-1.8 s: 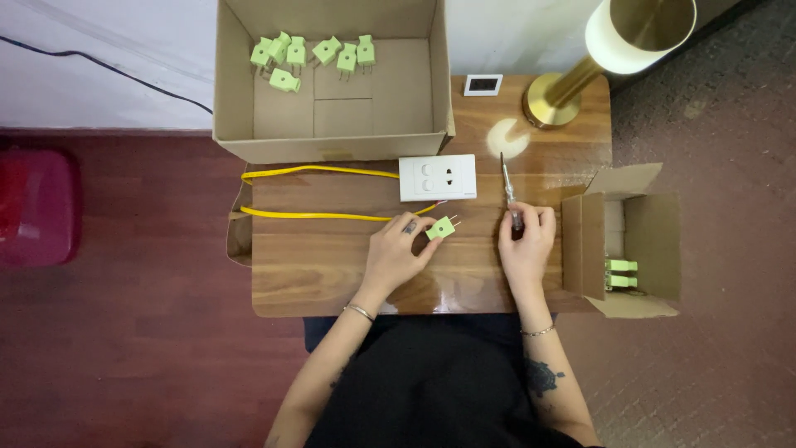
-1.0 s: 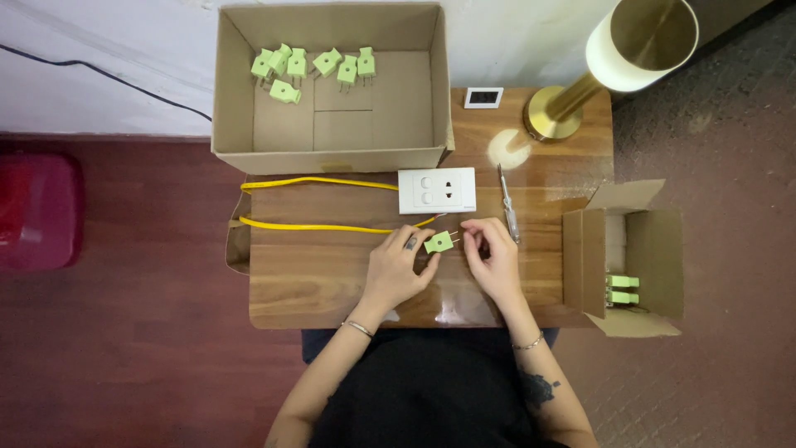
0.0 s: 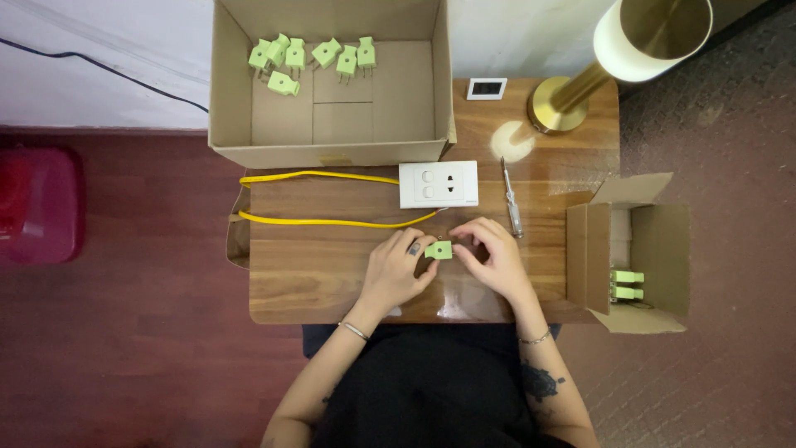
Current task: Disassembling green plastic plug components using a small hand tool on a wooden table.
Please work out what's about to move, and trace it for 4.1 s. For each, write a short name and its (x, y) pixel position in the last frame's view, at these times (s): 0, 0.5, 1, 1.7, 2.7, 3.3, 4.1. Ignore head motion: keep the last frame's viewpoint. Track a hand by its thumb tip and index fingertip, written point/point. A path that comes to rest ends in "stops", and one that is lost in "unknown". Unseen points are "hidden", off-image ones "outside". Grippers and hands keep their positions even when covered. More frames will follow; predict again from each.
green plug cover: (439, 250) (440, 250) (445, 248) (451, 231) (456, 230) stops
right hand: (453, 246)/(454, 234) (443, 262)/(446, 241) (446, 260)/(449, 240) (461, 239)/(456, 223) (464, 236)/(458, 229) (462, 238)/(458, 235) (460, 247)/(457, 247)

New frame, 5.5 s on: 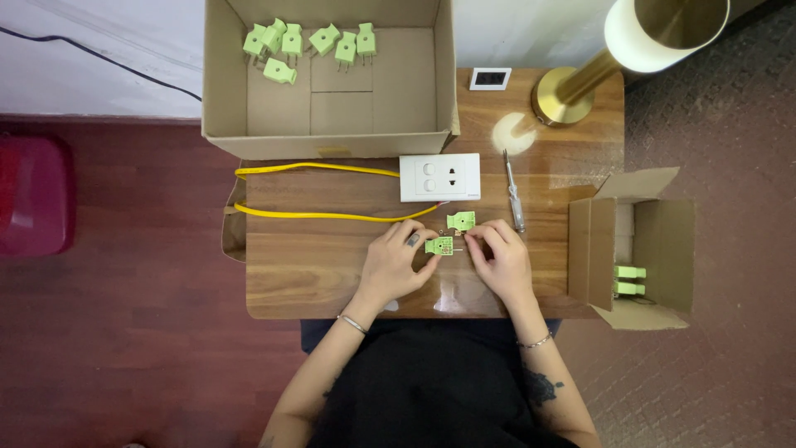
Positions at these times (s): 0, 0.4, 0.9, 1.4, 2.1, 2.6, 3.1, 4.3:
left hand: (436, 259)/(434, 239) (436, 259)/(434, 239) (436, 258)/(434, 239) (436, 258)/(434, 240) (436, 258)/(434, 239) (436, 259)/(435, 239) (421, 234)/(430, 227) (420, 252)/(423, 249)
right hand: (467, 236)/(467, 235) (455, 254)/(458, 250) (456, 252)/(456, 250) (463, 249)/(464, 248) (465, 244)/(469, 242) (448, 258)/(448, 239) stops

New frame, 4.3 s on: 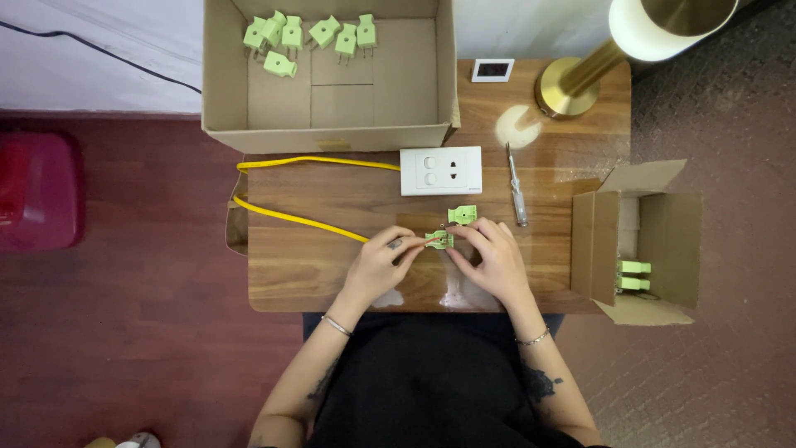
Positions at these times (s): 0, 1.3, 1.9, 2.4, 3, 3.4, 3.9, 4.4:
right hand: (447, 250)/(448, 232) (469, 237)/(466, 233) (467, 238)/(466, 235) (458, 242)/(455, 243) (459, 246)/(456, 249) (463, 243)/(456, 240) (474, 229)/(475, 230) (473, 228)/(472, 231)

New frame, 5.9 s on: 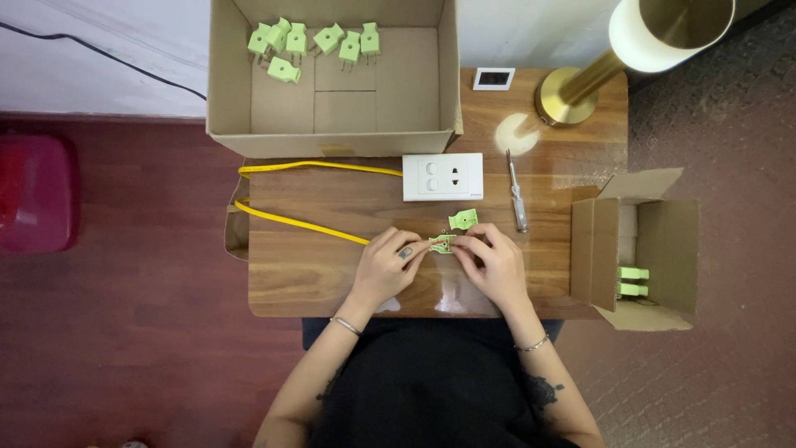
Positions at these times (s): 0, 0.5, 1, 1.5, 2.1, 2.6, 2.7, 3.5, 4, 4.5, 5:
green plug cover: (464, 219) (464, 219) (464, 219) (461, 220) (466, 218) (467, 218) (468, 218) (444, 242) (443, 242) (442, 248) (445, 243)
right hand: (456, 246)/(454, 243) (453, 245)/(453, 240) (465, 237)/(457, 235) (468, 230)/(462, 221) (472, 224)/(468, 206) (468, 229)/(473, 208) (468, 229)/(472, 207) (446, 253)/(444, 232) (445, 252)/(443, 234) (447, 254)/(444, 245) (452, 251)/(450, 248)

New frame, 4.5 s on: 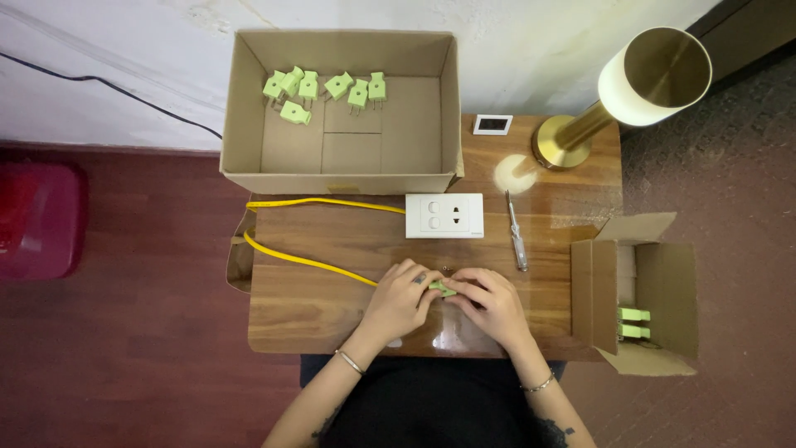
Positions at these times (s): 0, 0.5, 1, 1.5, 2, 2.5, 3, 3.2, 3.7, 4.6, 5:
left hand: (441, 290)/(441, 277) (440, 287)/(442, 286) (438, 292)/(439, 288) (438, 294)/(441, 293) (435, 277)/(441, 275) (425, 276)/(432, 271) (433, 269)/(428, 270) (428, 266)/(423, 268) (443, 290)/(439, 288) (433, 294)/(436, 291) (435, 295)/(436, 290)

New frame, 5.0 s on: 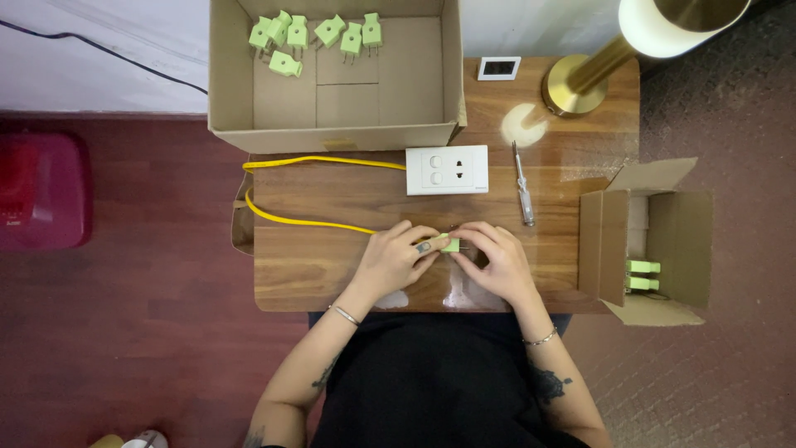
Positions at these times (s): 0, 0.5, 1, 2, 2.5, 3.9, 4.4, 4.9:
clear-handled tester screwdriver: (522, 184) (522, 184) (522, 184) (522, 184) (522, 184) (524, 186) (495, 239) (479, 237)
green plug base: (449, 245) (450, 243) (444, 220) (444, 217) (440, 215) stops
green plug cover: (449, 244) (450, 242) (444, 219) (444, 216) (440, 214) stops
metal plug prong: (465, 249) (462, 227) (459, 206) (459, 205) hidden (452, 198) stops
left hand: (437, 251)/(438, 246) (438, 247)/(442, 241) (442, 231)/(436, 220) (438, 226)/(440, 216) stops
right hand: (450, 253)/(450, 237) (460, 246)/(459, 229) (465, 232)/(461, 229) (455, 225)/(456, 227) (447, 218)/(442, 221) (525, 201)/(537, 202) (501, 252)/(502, 245) (494, 252)/(485, 243)

